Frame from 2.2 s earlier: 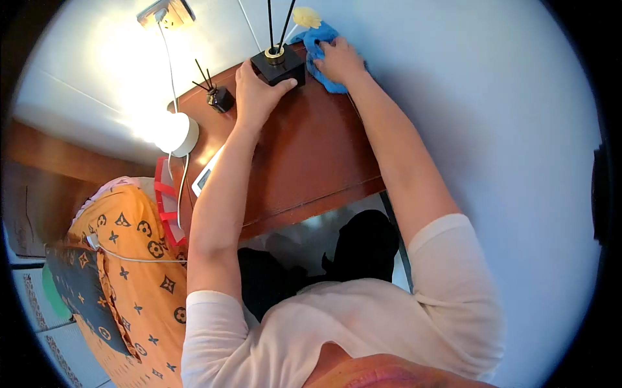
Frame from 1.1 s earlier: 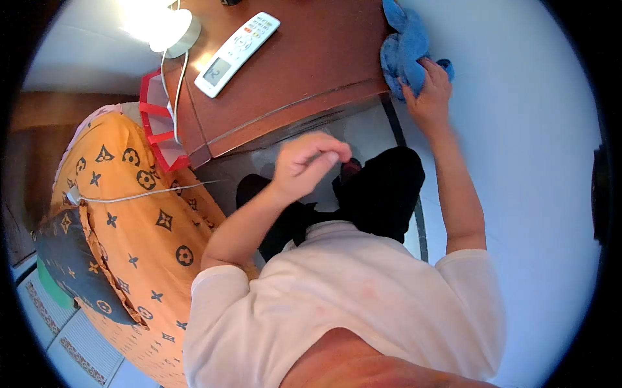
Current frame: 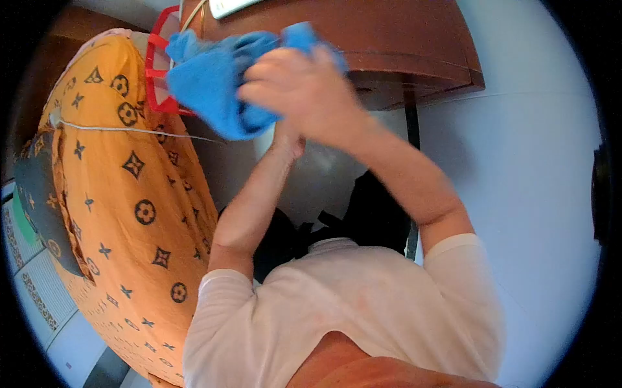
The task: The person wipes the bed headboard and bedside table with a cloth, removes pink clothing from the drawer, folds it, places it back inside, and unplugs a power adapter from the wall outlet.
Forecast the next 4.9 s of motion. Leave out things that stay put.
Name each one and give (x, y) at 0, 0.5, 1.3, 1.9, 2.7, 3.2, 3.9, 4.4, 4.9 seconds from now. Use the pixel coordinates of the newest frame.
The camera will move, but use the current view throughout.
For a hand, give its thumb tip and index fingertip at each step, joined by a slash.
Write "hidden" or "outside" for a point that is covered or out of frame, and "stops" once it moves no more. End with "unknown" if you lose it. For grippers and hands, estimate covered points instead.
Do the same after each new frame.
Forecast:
blue cleaning cloth: (224, 82) (487, 138) (398, 120) (512, 176) (258, 204) (392, 184) (404, 174) (391, 147) (264, 151)
wooden drawer with remotes: (374, 85) (360, 99) (333, 152) (344, 142) (340, 131) (342, 90) (337, 85) stops
wooden clothes drawer: hidden (351, 123) (351, 123) (351, 123) (351, 123) (351, 123) (333, 109) (333, 141) (337, 140)
left hand: (295, 100)/(310, 96) (346, 91)/(353, 86) (352, 150)/(354, 141) (352, 149)/(353, 143) (347, 143)/(351, 132) (340, 91)/(348, 83) (326, 106)/(329, 103) (335, 147)/(335, 140) (337, 148)/(338, 139)
right hand: (270, 101)/(254, 90) (491, 150)/(501, 141) (405, 147)/(401, 125) (518, 186)/(529, 172) (281, 216)/(258, 193) (405, 182)/(401, 161) (422, 177)/(424, 156) (399, 156)/(400, 138) (268, 179)/(257, 170)

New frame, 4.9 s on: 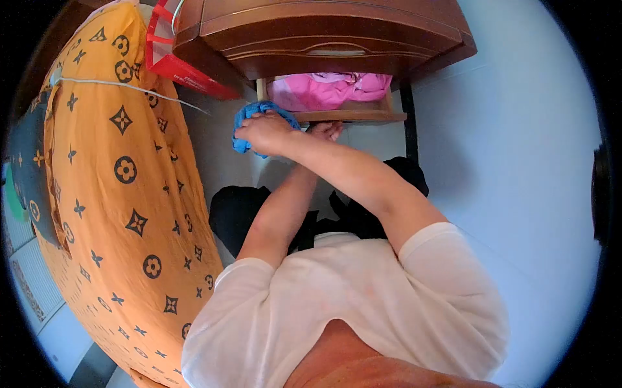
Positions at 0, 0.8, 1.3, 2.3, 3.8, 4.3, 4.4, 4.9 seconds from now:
blue cleaning cloth: (255, 118) (439, 128) (448, 140) (452, 152) outside stops
wooden clothes drawer: (330, 113) (332, 133) (300, 145) stops
pink printed clothing: (328, 90) (328, 90) (333, 96) (318, 88) (335, 94) (378, 116) (370, 115) (299, 110)
left hand: (330, 123)/(331, 115) (334, 145)/(334, 139) (362, 104)/(356, 85) (292, 99)/(296, 97) (308, 87)/(320, 80) (321, 89)/(322, 102) (319, 98)/(321, 117) (249, 114)/(268, 108)
right hand: (257, 144)/(246, 136) (449, 133)/(449, 121) (456, 153)/(460, 141) (455, 158)/(460, 144) (343, 97)/(331, 87) (414, 80)/(377, 68) (402, 77)/(366, 69) (313, 78)/(288, 92)

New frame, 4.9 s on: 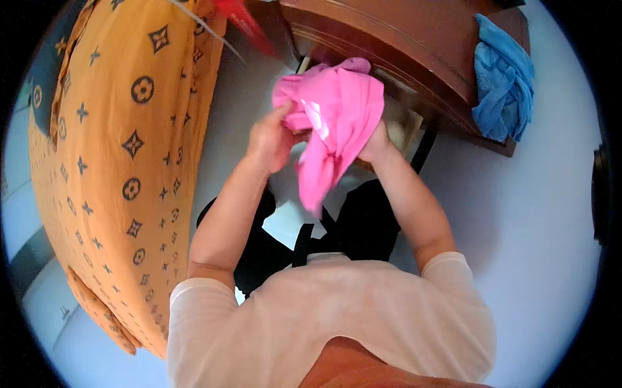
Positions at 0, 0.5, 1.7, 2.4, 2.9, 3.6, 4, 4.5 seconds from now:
pink printed clothing: (332, 116) (309, 130) (279, 131) (284, 187) (289, 132) (213, 146) (291, 235) (332, 220)
left hand: (286, 98)/(305, 98) (259, 133)/(267, 114) (101, 142)/(95, 124) (211, 302)/(210, 304) (233, 221)/(243, 183) (161, 180)/(175, 152) (225, 200)/(253, 186) (288, 203)/(284, 167)
right hand: (360, 97)/(331, 94) (358, 94)/(337, 86) (538, 116)/(533, 99) (311, 162)/(305, 146) (277, 136)/(267, 116) (354, 209)/(335, 211) (292, 249)/(243, 192) (329, 192)/(305, 146)

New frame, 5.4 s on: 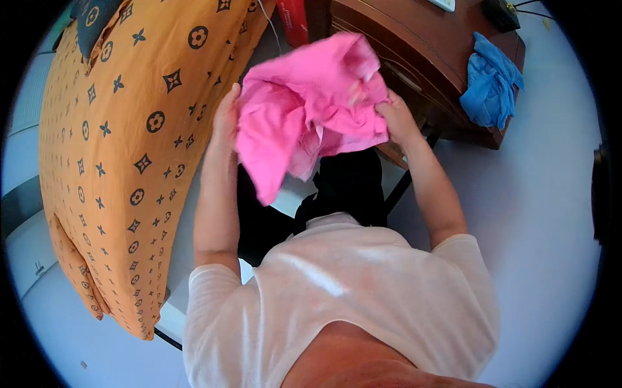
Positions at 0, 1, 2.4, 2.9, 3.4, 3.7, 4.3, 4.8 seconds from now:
pink printed clothing: (309, 105) (291, 94) (367, 103) (361, 99) (358, 99) (363, 99) (379, 101) (372, 111)
left hand: (239, 86)/(262, 86) (354, 151)/(348, 115) (342, 123)/(342, 123) (330, 131)/(333, 131) (322, 130)/(324, 132) (322, 119)/(325, 119) (343, 90)/(336, 60) (349, 92)/(342, 81)
right hand: (368, 109)/(361, 90) (337, 83)/(316, 75) (389, 117)/(399, 111) (361, 121)/(366, 93) (363, 106)/(369, 84) (370, 133)/(376, 106) (414, 114)/(409, 105) (399, 125)/(397, 119)

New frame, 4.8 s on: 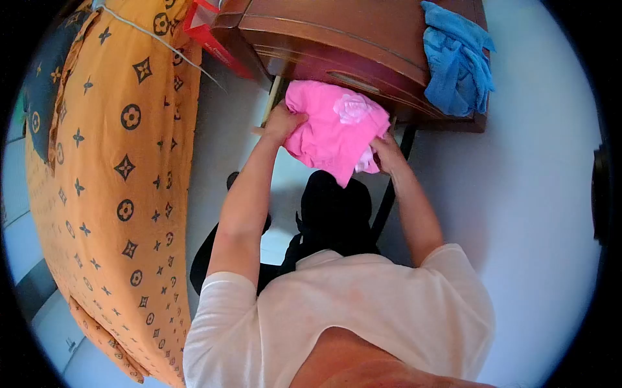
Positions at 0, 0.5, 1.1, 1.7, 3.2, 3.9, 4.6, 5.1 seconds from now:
blue cleaning cloth: (457, 60) (457, 60) (457, 60) (457, 69) (403, 90) (100, 151) hidden hidden
wooden clothes drawer: (276, 107) (276, 107) (335, 109) (341, 101) (341, 101) hidden hidden hidden
pink printed clothing: (334, 128) (337, 117) (355, 105) hidden hidden hidden hidden hidden
left hand: (304, 115)/(295, 104) (302, 113)/(291, 95) (305, 161)/(305, 145) (288, 217)/(288, 193) (273, 153)/(276, 139) (66, 205)/(119, 175) unknown
right hand: (368, 133)/(364, 126) (374, 115)/(387, 108) (341, 140)/(339, 129) (452, 94)/(466, 76) (421, 84)/(420, 59) (39, 211)/(93, 130) unknown

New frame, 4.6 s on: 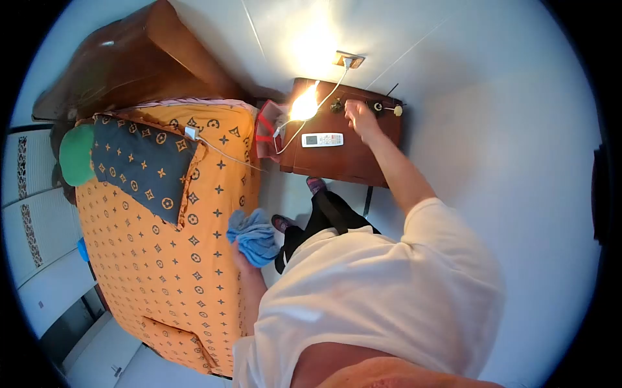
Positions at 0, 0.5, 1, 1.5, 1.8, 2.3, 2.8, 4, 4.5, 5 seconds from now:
blue cleaning cloth: (253, 236) (257, 256) (253, 259) (253, 262) (254, 262) (255, 252) (250, 251) (209, 229) (211, 231) (216, 237)
white lamp cord with plug: (330, 92) (330, 92) (327, 99) (334, 99) (334, 98) (336, 99) (338, 99) (338, 102) (336, 102) (336, 115)
left hand: (240, 239)/(246, 223) (242, 261)/(248, 243) (238, 264)/(243, 248) (237, 267)/(243, 249) (238, 266)/(243, 250) (237, 256)/(241, 242) (232, 256)/(237, 241) (191, 227)/(199, 213) (193, 232)/(201, 217) (197, 234)/(205, 221)
right hand: (345, 106)/(343, 106) (346, 59)/(344, 69) (335, 76)/(333, 81) (345, 60)/(341, 66) (346, 59)/(342, 66) (346, 60)/(342, 67) (347, 61)/(343, 67) (349, 62)/(344, 68) (348, 62)/(343, 68) (322, 120)/(319, 122)

